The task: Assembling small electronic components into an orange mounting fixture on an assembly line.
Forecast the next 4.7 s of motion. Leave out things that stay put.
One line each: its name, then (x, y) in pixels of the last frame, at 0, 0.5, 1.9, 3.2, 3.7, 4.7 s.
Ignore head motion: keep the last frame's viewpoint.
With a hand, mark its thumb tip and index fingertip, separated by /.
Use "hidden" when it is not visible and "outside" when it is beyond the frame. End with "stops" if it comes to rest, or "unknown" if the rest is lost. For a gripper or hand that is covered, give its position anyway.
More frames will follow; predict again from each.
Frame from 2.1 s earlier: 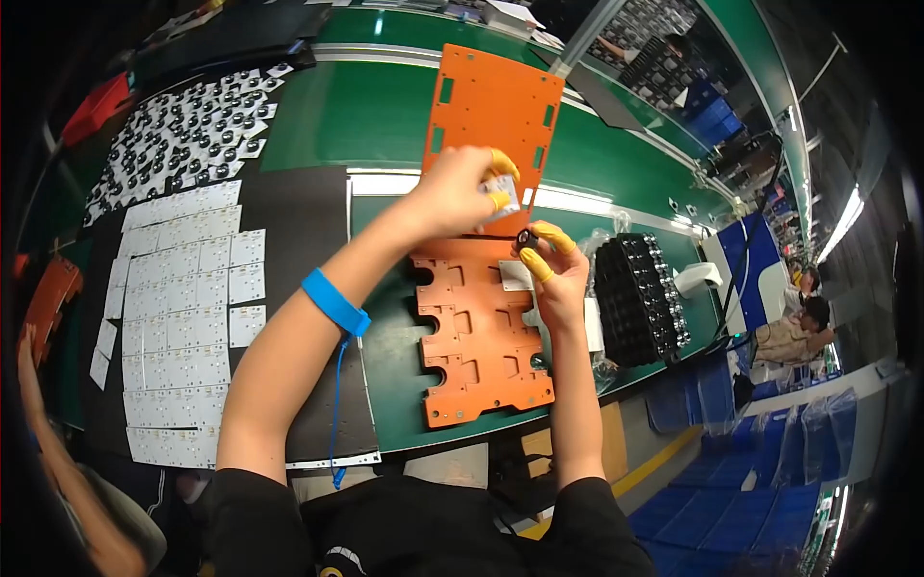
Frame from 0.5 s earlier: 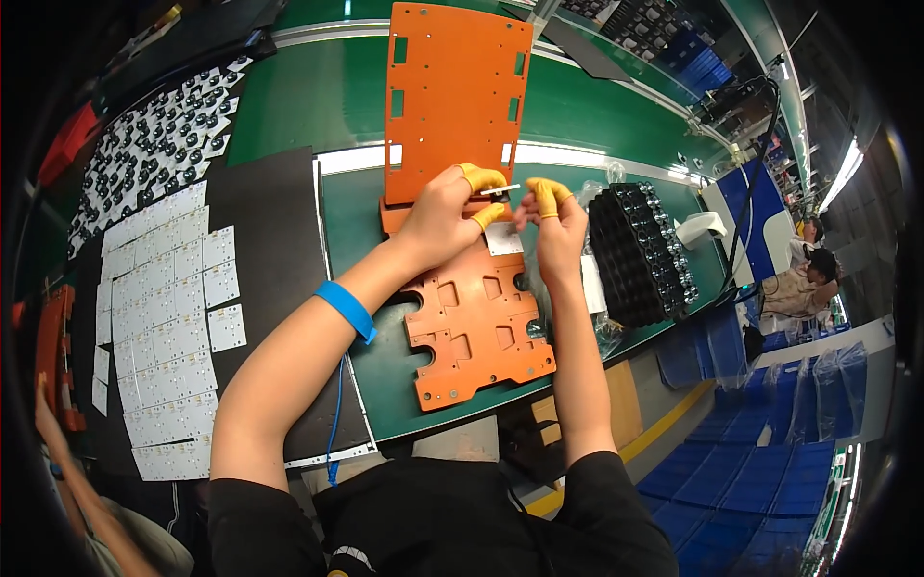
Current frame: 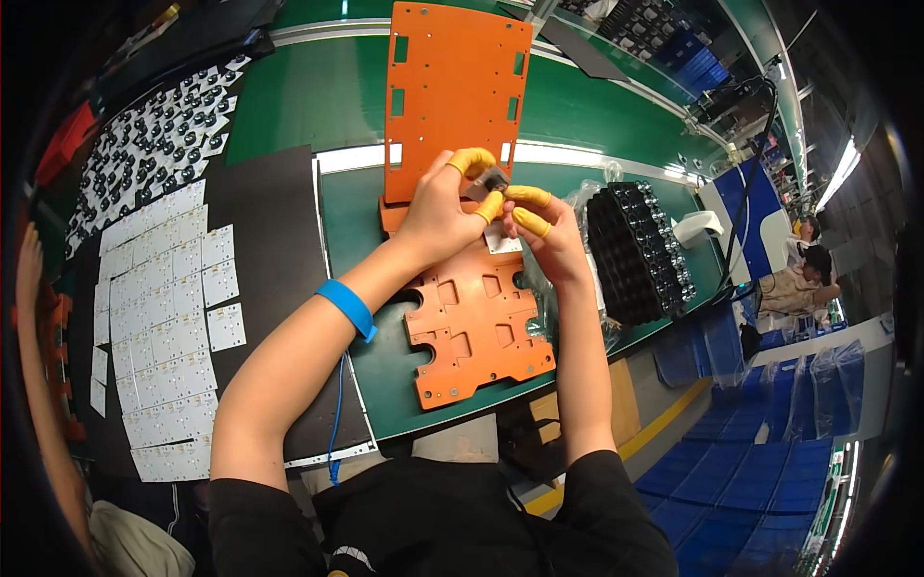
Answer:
small white square circuit board: (489, 179) (494, 178) (515, 188) (518, 279) stops
left hand: (496, 194)/(491, 170) (497, 196)/(493, 172) (511, 227)/(525, 214) (481, 201)/(491, 191) (476, 199)/(486, 187) (327, 142)/(324, 136)
right hand: (520, 205)/(506, 192) (520, 201)/(511, 190) (523, 203)/(507, 195) (536, 271)/(536, 249) (533, 275)/(531, 255) (536, 271)/(535, 258)

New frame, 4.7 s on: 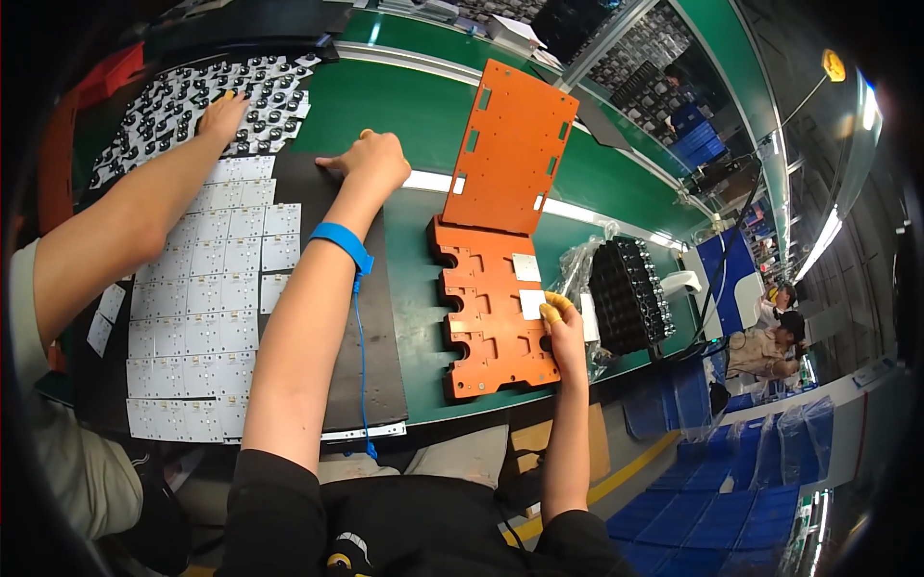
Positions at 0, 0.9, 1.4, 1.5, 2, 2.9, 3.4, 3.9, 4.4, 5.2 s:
small white square circuit board: hidden hidden hidden hidden hidden (390, 167) (401, 159) (427, 165) (463, 143) (497, 226)
left hand: (387, 162)/(382, 156) (406, 187)/(377, 179) (386, 233)/(384, 209) (378, 224)/(372, 202) (385, 242)/(382, 240) (403, 170)/(404, 162) (400, 171)/(399, 137) (420, 174)/(416, 163) (451, 144)/(454, 141) (498, 244)/(504, 221)
right hand: (543, 304)/(542, 294) (535, 303)/(533, 295) (536, 306)/(533, 298) (533, 306)/(531, 297) (532, 308)/(530, 299) (536, 309)/(533, 302) (660, 326)/(670, 319) (664, 329)/(674, 331) (558, 294)/(564, 275) (507, 246)/(512, 227)

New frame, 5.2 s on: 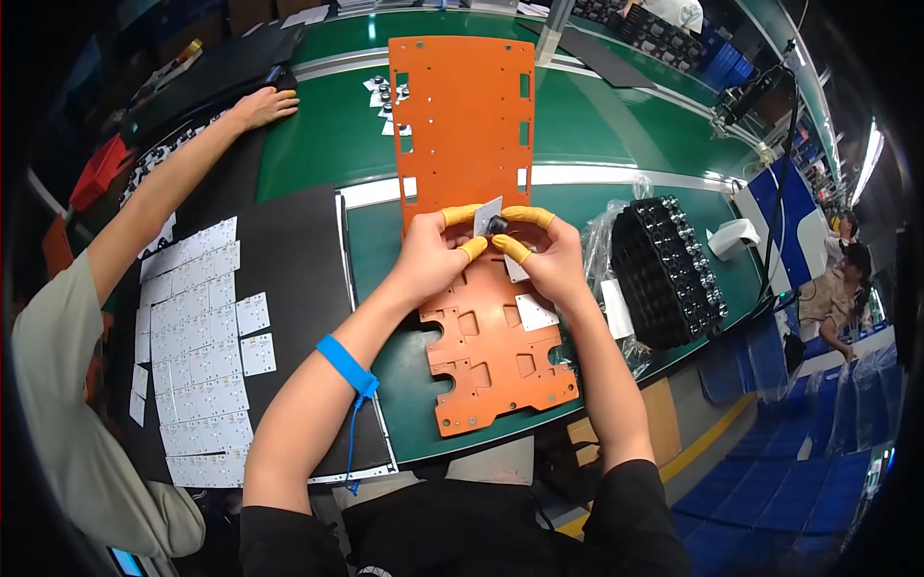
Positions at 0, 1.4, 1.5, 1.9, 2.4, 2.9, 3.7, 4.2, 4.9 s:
small white square circuit board: (488, 218) (496, 236) (500, 236) (493, 249) (460, 234) (427, 277) stops
small round black lens: (498, 225) (482, 240) (482, 240) hidden hidden hidden hidden hidden hidden
left hand: (487, 242)/(492, 210) (470, 244)/(474, 228) (463, 239)/(469, 227) (450, 241)/(458, 259) (436, 233)/(435, 247) (403, 277)/(399, 295) (392, 196)/(374, 212) (404, 210)/(399, 219) (386, 210)/(377, 204)
right hand: (500, 240)/(503, 215) (486, 254)/(493, 227) (486, 253)/(493, 228) (485, 262)/(492, 243) (506, 241)/(499, 219) (502, 242)/(495, 224) (504, 229)/(500, 219) (540, 241)/(536, 226) (712, 292)/(720, 283)

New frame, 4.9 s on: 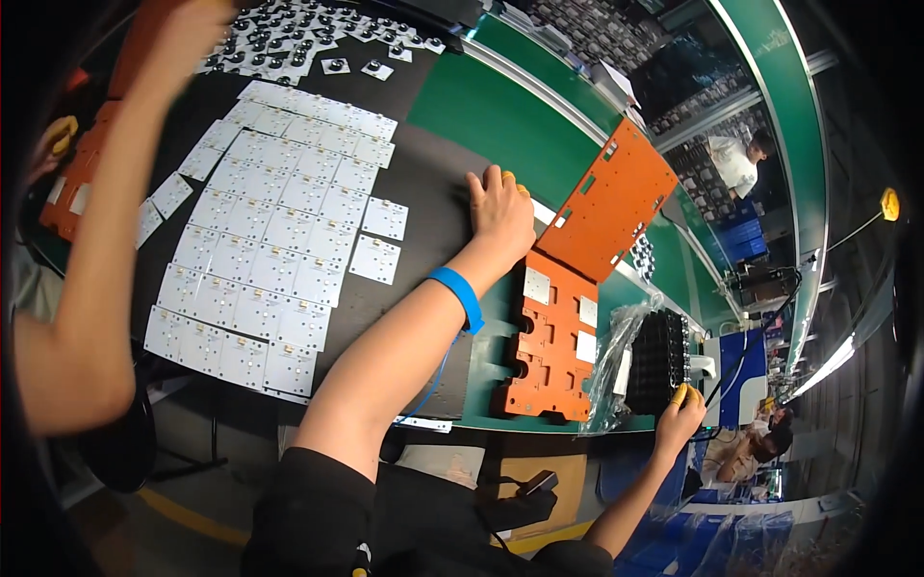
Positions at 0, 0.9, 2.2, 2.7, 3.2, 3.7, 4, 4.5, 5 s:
small white square circuit board: (384, 219) (384, 219) (535, 187) (581, 229) (578, 230) (578, 231) (580, 235) (603, 253) (610, 259)
left hand: (519, 214)/(512, 204) (515, 223)/(511, 220) (528, 216)/(536, 193) (565, 240)/(560, 242) (559, 242)/(555, 240) (558, 241)/(555, 233) (560, 243)/(558, 234) (575, 259)/(583, 249) (578, 270)/(587, 258)
right hand: (684, 391)/(690, 389) (455, 246)/(451, 226) (538, 181)/(546, 170) (589, 235)/(590, 227) (593, 269)/(595, 252) (582, 271)/(587, 255) (588, 269)/(602, 250) (582, 270)/(596, 261) (586, 272)/(603, 271)

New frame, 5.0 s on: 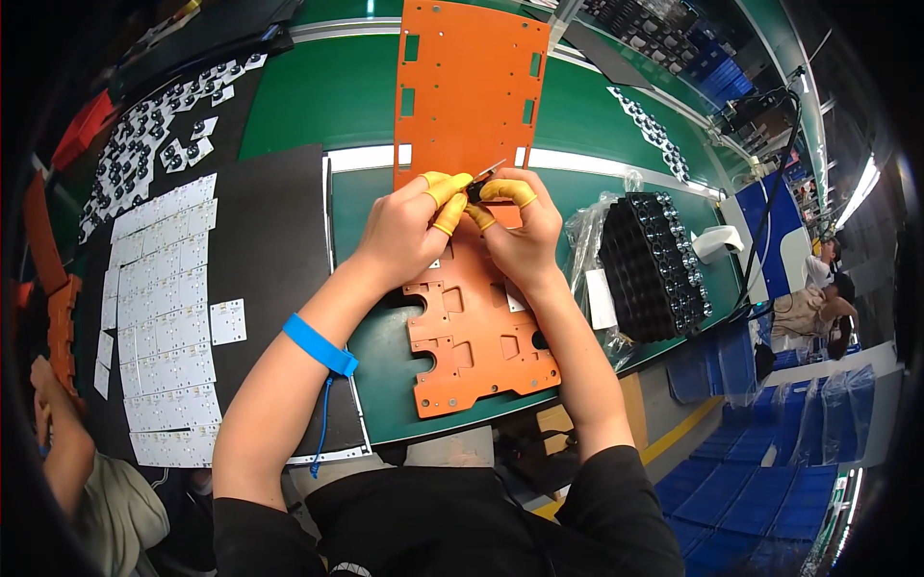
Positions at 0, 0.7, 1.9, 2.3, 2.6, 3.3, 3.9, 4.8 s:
small white square circuit board: (489, 172) (460, 184) (420, 252) (415, 299) (413, 298) (424, 303) stops
small white square circuit board: (228, 322) (228, 322) (228, 322) (228, 322) (228, 322) (258, 326) (339, 418) (321, 129)
left hand: (458, 205)/(465, 184) (464, 210)/(454, 203) (404, 255)/(403, 261) (387, 310)/(396, 322) (388, 313)/(396, 324) (303, 382)/(277, 342) (358, 439)/(343, 410) (317, 122)/(317, 117)
right hand: (474, 202)/(489, 191) (478, 208)/(484, 164) (521, 177)/(502, 157) (506, 175)/(491, 164) (504, 171)/(490, 166) (502, 171)/(489, 166) (499, 171)/(487, 168) (503, 170)/(495, 167)

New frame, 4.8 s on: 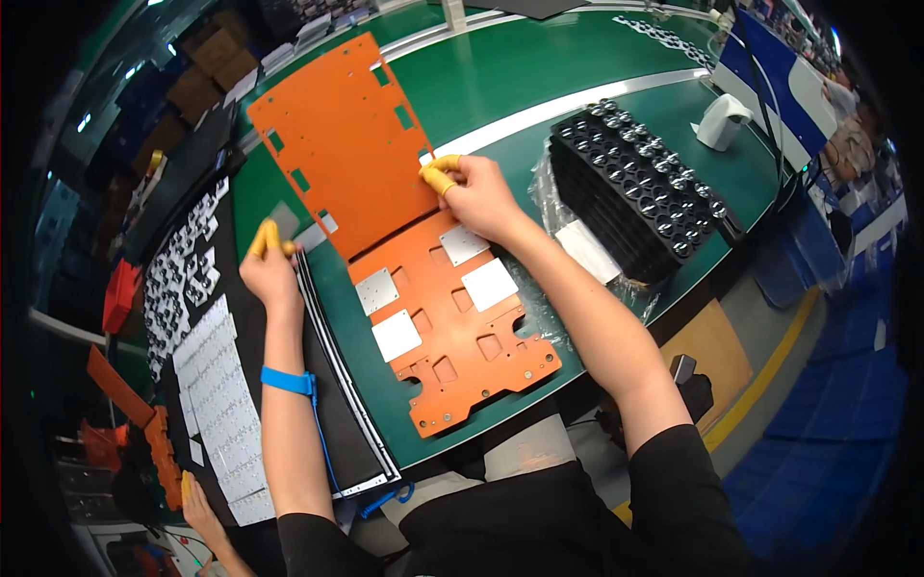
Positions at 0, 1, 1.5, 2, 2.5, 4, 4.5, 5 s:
small white square circuit board: (284, 221) (309, 219) (311, 213) (297, 209) (379, 192) (409, 223) (460, 254) (509, 284)
small round black lens: hidden hidden hidden hidden (429, 202) (437, 226) hidden hidden
left hand: (272, 221)/(274, 216) (304, 223)/(295, 209) (309, 219)/(288, 209) (298, 215)/(294, 207) (379, 202)/(381, 179) (426, 243)/(420, 215) (434, 248)/(427, 225) (428, 246)/(429, 222)
right hand: (431, 176)/(429, 176) (654, 183)/(658, 153) (688, 188)/(693, 168) (695, 167)/(698, 151) (437, 222)/(426, 188) (445, 231)/(441, 211) (450, 217)/(445, 208) (480, 204)/(466, 194)

